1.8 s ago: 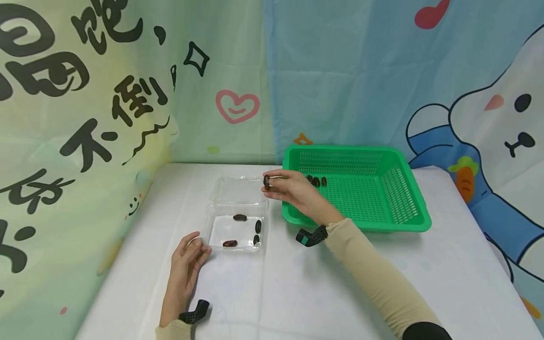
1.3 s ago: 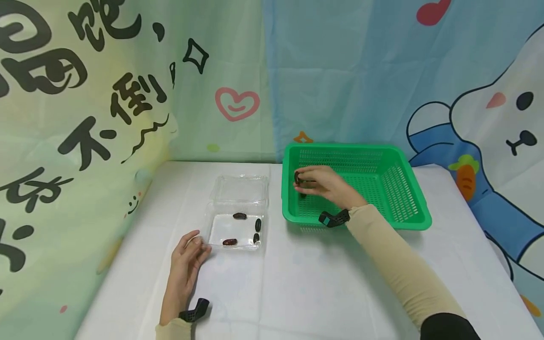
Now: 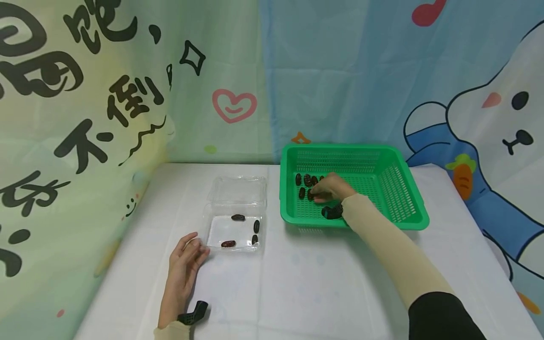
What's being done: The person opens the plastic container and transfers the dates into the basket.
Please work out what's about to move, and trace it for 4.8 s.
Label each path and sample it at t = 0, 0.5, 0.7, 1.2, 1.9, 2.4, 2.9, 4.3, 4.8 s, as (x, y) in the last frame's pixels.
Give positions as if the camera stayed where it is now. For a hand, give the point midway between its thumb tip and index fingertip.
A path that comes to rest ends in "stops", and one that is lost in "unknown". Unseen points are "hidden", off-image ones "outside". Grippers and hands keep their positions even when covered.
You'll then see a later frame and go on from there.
reddish brown date: (228, 244) (228, 244) (228, 244) (228, 244) (228, 244) (228, 244) (228, 243) (230, 223) (275, 190)
right hand: (317, 191) (318, 190) (315, 187) (305, 179) (271, 196) (246, 225) (239, 239) (238, 217) (280, 188)

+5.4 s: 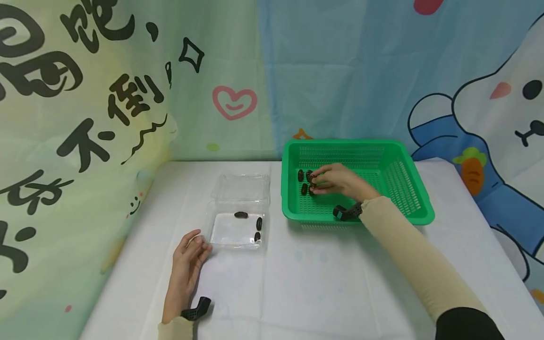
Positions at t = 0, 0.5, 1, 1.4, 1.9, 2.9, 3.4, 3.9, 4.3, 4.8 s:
reddish brown date: (313, 180) (323, 188) (321, 190) stops
right hand: (318, 178) (327, 183) (326, 187) (323, 188) (322, 188) (296, 176) (268, 190) (248, 206) (247, 210) (248, 217)

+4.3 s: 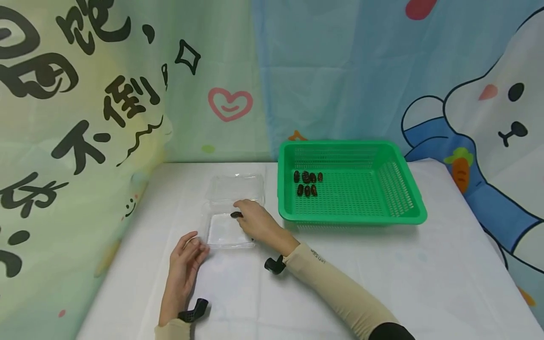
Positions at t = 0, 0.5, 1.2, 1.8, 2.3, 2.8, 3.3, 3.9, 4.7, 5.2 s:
dark brown date: (236, 214) (234, 214) (233, 216) (231, 221) (222, 224) (221, 217) (239, 196) (275, 179) (314, 182) (319, 188)
right hand: (244, 210) (245, 217) (244, 218) (242, 218) (231, 221) (229, 212) (248, 193) (283, 176) (320, 181) (324, 185)

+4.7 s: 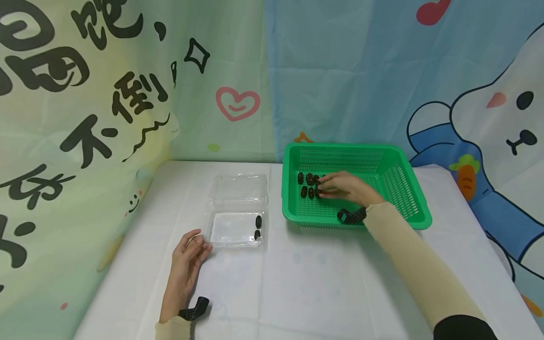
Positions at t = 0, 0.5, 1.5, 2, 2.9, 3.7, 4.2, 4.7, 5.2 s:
dark brown date: (319, 184) (324, 190) stops
right hand: (324, 183) (328, 188) (331, 189) (325, 183) (275, 202) (257, 223) (258, 225) (260, 222) (261, 218)

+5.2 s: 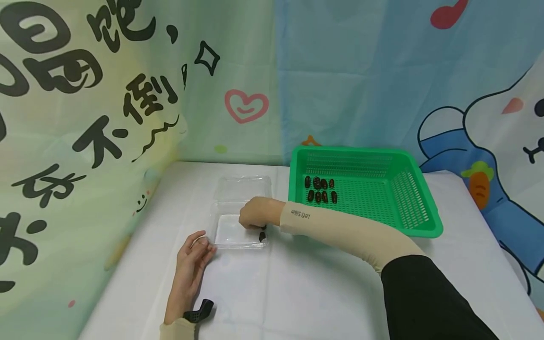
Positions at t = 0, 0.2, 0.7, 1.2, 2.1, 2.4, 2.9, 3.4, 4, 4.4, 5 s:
dark brown date: (264, 227) (263, 227) (257, 227) (252, 217) (257, 188) (280, 176) (319, 165) (338, 172) (344, 177) (344, 181) (336, 182)
right hand: (267, 221) (268, 221) (264, 222) (257, 216) (264, 187) (287, 174) (325, 163) (344, 170) (349, 176) (349, 181) (347, 182)

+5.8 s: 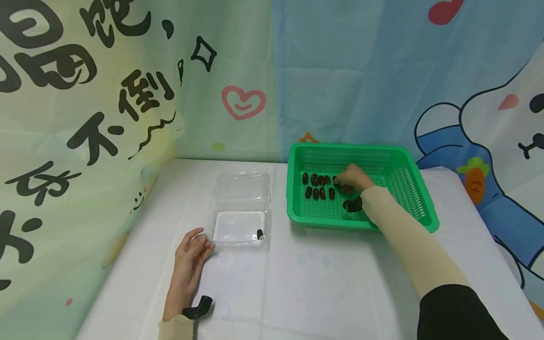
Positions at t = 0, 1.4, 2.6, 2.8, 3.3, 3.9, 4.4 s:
dark brown date: (259, 233) (259, 233) hidden hidden (254, 232) (249, 233) (246, 215)
right hand: (342, 181) (282, 200) (265, 232) (265, 234) (261, 234) (254, 230) (252, 212)

